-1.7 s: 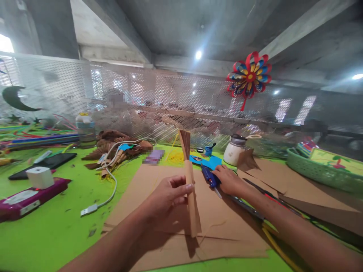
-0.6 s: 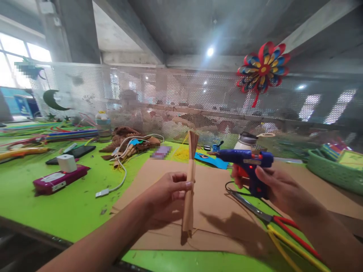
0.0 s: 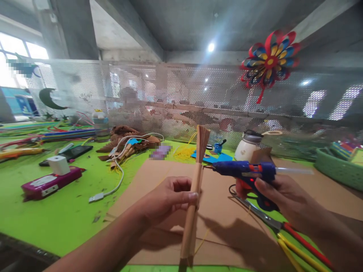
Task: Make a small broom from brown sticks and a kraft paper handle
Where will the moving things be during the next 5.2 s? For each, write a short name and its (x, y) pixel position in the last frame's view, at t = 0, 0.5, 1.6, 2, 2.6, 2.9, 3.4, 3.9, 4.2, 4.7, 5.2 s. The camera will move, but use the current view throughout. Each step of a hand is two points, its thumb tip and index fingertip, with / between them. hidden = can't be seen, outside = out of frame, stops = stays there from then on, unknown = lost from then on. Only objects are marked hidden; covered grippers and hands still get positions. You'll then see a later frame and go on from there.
blue hot glue gun: (248, 172) (249, 174) (247, 175) (248, 176) (249, 176) (250, 174) (251, 180) (249, 173) (249, 172) (252, 172) (252, 174)
right hand: (253, 182)/(242, 192) (254, 184)/(246, 195) (253, 186)/(249, 201) (254, 186)/(253, 203) (255, 186)/(255, 206) (255, 185)/(255, 204) (256, 191)/(258, 208) (255, 183)/(254, 201) (254, 181)/(252, 199) (256, 183)/(254, 200) (257, 184)/(256, 200)

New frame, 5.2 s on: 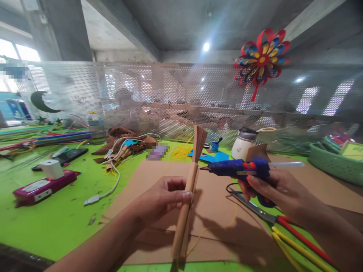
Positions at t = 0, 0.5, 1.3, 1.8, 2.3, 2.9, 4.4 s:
blue hot glue gun: (243, 170) (241, 170) (239, 174) (237, 176) (238, 174) (237, 176) (235, 176)
left hand: (194, 198)/(195, 193) (193, 199)/(195, 195) (192, 197)/(196, 191) (192, 195)/(197, 188) (193, 194)/(197, 188) (194, 192)/(195, 182) (193, 191)/(195, 185)
right hand: (248, 180)/(248, 196) (245, 179)/(243, 193) (245, 184)/(244, 201) (242, 188)/(244, 205) (242, 184)/(245, 204) (241, 187)/(245, 205) (240, 186)/(243, 204)

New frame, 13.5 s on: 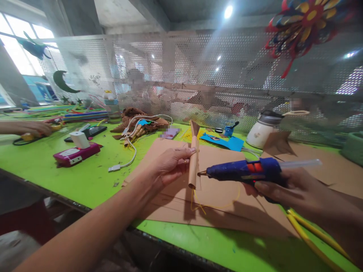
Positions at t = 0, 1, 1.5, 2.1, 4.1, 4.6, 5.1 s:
small stick broom with kraft paper handle: (194, 152) (194, 153) (194, 153) (195, 154) (190, 148) (189, 147) (183, 145)
blue hot glue gun: (251, 172) (251, 176) (248, 172) (244, 167) hidden (253, 177) (261, 153)
left hand: (196, 153)/(199, 151) (196, 154)/(201, 152) (197, 155)/(201, 153) (198, 156)/(203, 154) (192, 148)/(196, 145) (190, 147)/(194, 144) (185, 145)/(186, 144)

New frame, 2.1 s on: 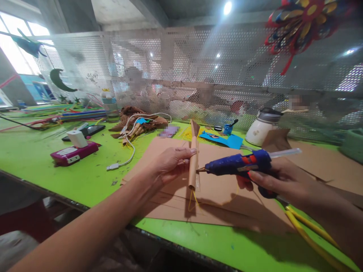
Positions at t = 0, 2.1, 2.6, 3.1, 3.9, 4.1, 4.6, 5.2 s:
small stick broom with kraft paper handle: (193, 152) (188, 146) (188, 145) (181, 143) (181, 140) (183, 141) (192, 140) (197, 143)
blue hot glue gun: (243, 164) hidden (251, 174) (259, 150) (221, 152) (220, 155) (227, 156) (227, 156)
left hand: (196, 154)/(202, 152) (190, 146)/(194, 143) (188, 145)/(193, 142) (183, 143)/(184, 142) (190, 144)/(187, 144) (193, 146)/(191, 145) (200, 153)/(199, 146) (204, 155)/(201, 151)

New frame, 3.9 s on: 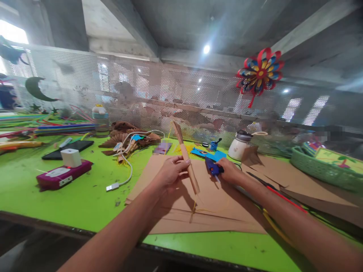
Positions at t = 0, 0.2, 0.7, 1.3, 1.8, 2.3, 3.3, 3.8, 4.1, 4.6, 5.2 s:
small stick broom with kraft paper handle: (186, 158) (188, 159) (195, 158) (199, 160) (190, 161) (189, 168) (183, 187) (184, 186) stops
left hand: (194, 162)/(191, 161) (196, 163)/(193, 162) (204, 169)/(201, 163) (207, 171)/(203, 168) (199, 170)/(194, 171) unknown
right hand: (220, 173)/(214, 170) (221, 174)/(215, 167) (200, 185)/(199, 187) (202, 187)/(199, 190) (201, 185)/(202, 183) (204, 184)/(202, 183) (204, 198)/(207, 201) (204, 194)/(208, 201) (206, 194)/(210, 203) (211, 198)/(213, 203) (212, 198)/(211, 202)

